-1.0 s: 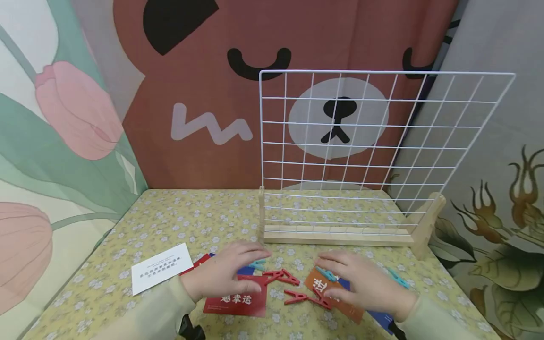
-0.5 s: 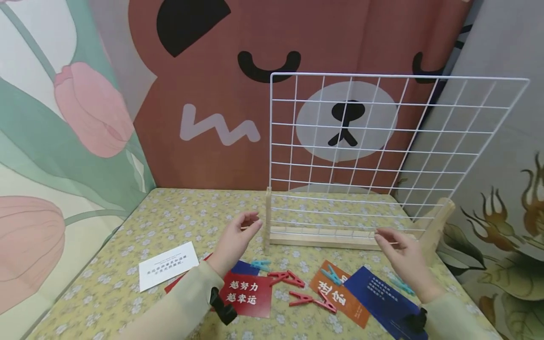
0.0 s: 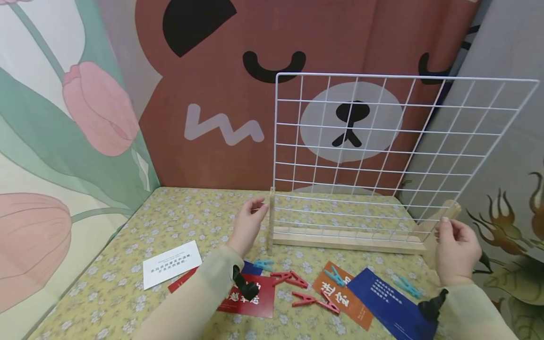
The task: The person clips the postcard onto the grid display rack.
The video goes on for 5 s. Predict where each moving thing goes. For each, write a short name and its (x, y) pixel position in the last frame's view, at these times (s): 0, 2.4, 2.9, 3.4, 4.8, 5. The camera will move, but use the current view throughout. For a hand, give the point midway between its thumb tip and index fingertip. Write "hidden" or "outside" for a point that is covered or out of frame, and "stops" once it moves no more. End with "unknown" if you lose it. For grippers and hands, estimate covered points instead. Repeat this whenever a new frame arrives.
white wire grid rack with wooden base: (375, 162) (374, 160) (370, 160) (362, 161) (333, 159) (329, 159)
left hand: (269, 201) (276, 192) (273, 192) (265, 193) (239, 193) (237, 193)

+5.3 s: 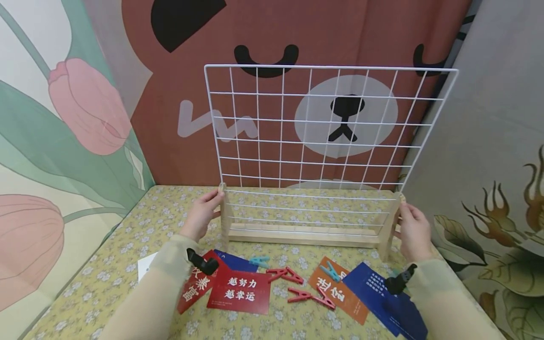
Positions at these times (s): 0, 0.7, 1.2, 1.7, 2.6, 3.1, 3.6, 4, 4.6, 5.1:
white wire grid rack with wooden base: (317, 155) (305, 155) (301, 153) stops
red clothespin: (298, 296) (298, 296) (298, 296) (298, 296) (298, 296) (298, 296) (298, 296) (298, 296) (295, 290) (291, 280)
left hand: (224, 191) (213, 190) (210, 190) (210, 191) (208, 199) (218, 219) (225, 240) (232, 264) (227, 276) (223, 273)
right hand: (406, 201) (393, 202) (389, 201) (389, 201) (396, 210) (383, 225) (326, 251) (298, 284) (294, 297) (289, 298)

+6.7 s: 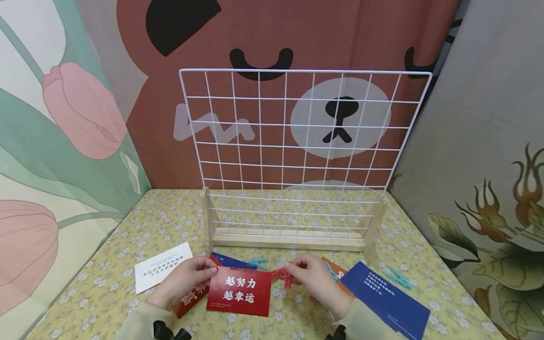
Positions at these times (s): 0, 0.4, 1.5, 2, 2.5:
red postcard reading 越努力越幸运: (240, 291) (240, 291) (232, 222) (230, 183) (229, 155)
red clothespin: (288, 279) (284, 275) (281, 208) (279, 178) (271, 144)
left hand: (219, 271) (218, 269) (201, 211) (197, 171) (197, 142)
right hand: (289, 269) (287, 258) (287, 199) (285, 170) (280, 135)

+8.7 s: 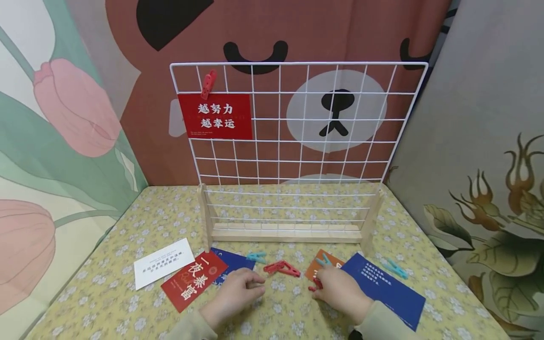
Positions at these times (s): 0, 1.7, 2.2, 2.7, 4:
white postcard with dark text: (164, 263) hidden (164, 264) (161, 259) (155, 254)
red clothespin: (316, 284) (316, 280) (316, 281) (316, 280) (315, 267)
right hand: (318, 296) (313, 290) (314, 290) (314, 290) (312, 263)

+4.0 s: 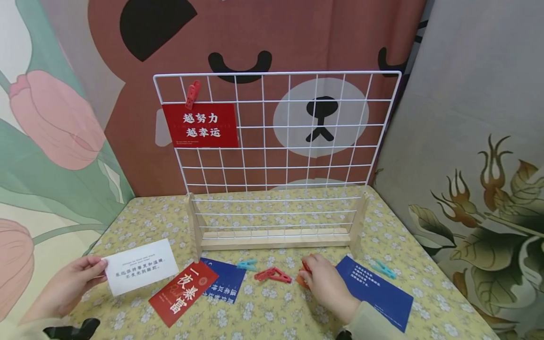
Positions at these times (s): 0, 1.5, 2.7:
white postcard with dark text: (140, 266) (234, 219) (261, 162)
red clothespin: (305, 272) (300, 234) (303, 149)
left hand: (110, 264) (206, 211) (231, 148)
right hand: (302, 268) (305, 226) (313, 143)

